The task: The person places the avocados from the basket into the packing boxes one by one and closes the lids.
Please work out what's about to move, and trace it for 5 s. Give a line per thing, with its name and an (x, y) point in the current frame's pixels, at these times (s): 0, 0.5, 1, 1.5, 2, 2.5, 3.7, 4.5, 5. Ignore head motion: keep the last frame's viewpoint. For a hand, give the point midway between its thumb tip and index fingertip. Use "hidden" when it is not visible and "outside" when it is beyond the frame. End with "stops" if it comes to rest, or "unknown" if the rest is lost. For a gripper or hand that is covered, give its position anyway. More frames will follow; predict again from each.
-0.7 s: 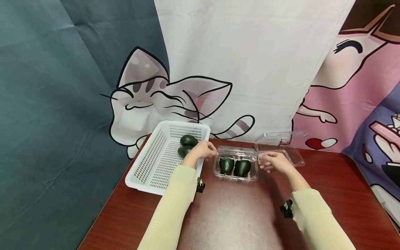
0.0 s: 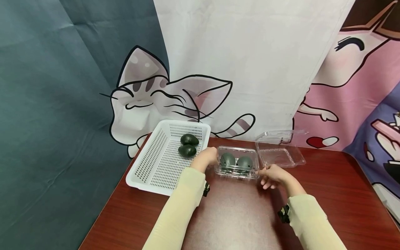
clear plastic box with two avocados: (237, 163) (237, 163) (236, 161) (233, 152) (230, 149) stops
clear plastic clamshell box: (280, 151) (280, 151) (280, 151) (280, 151) (280, 151) hidden (275, 153) (275, 162) (275, 164)
left hand: (215, 164) (216, 166) (216, 165) (221, 158) (221, 158) (224, 152) (201, 141) (189, 145) (188, 146)
right hand: (258, 176) (256, 179) (253, 176) (248, 168) (246, 160) unknown

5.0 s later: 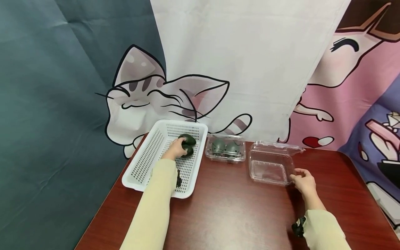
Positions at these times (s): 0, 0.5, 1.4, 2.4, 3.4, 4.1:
dark green avocado: (188, 151) (188, 154) (187, 154) (190, 142) (199, 134) (206, 137)
left hand: (185, 146) (187, 155) (187, 155) (191, 142) (199, 135) (206, 137)

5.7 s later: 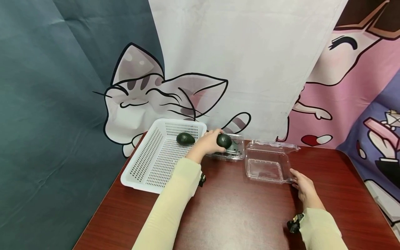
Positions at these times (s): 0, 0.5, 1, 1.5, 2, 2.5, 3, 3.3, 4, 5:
dark green avocado: (224, 141) (227, 142) (232, 144) (234, 147) (237, 148) (241, 149) (243, 151) (246, 152) (248, 154) (252, 155)
left hand: (224, 141) (228, 143) (232, 145) (235, 147) (238, 148) (242, 150) (245, 152) (247, 153) (250, 155) (254, 156)

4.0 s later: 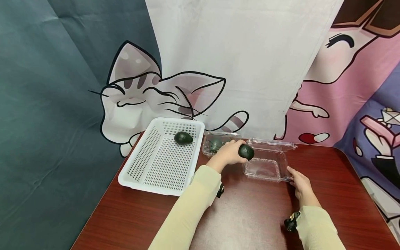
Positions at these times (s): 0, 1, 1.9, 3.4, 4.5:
dark green avocado: (246, 152) (250, 154) (251, 155) (255, 156) (255, 158)
left hand: (248, 153) (252, 155) (252, 156) (256, 152) (258, 155)

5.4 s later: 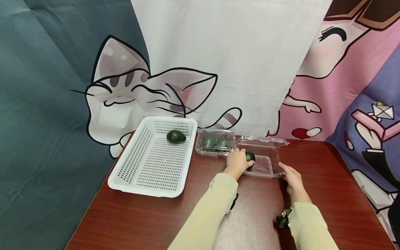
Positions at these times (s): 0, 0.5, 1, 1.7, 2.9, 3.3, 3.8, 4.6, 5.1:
left hand: (249, 157) (249, 157) (251, 158) (251, 158) (178, 128) (177, 135) (176, 136) (175, 138) (174, 143)

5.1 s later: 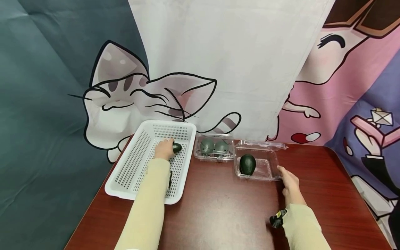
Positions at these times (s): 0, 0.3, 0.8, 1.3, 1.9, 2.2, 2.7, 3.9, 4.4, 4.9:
dark green avocado: (176, 147) (177, 143) (182, 137) (193, 131) (213, 139) (226, 144) (229, 145) (235, 152) (240, 155) (246, 158)
left hand: (173, 148) (174, 144) (180, 136) (192, 131) (211, 138) (224, 143) (227, 145) (234, 153) (239, 156) (246, 158)

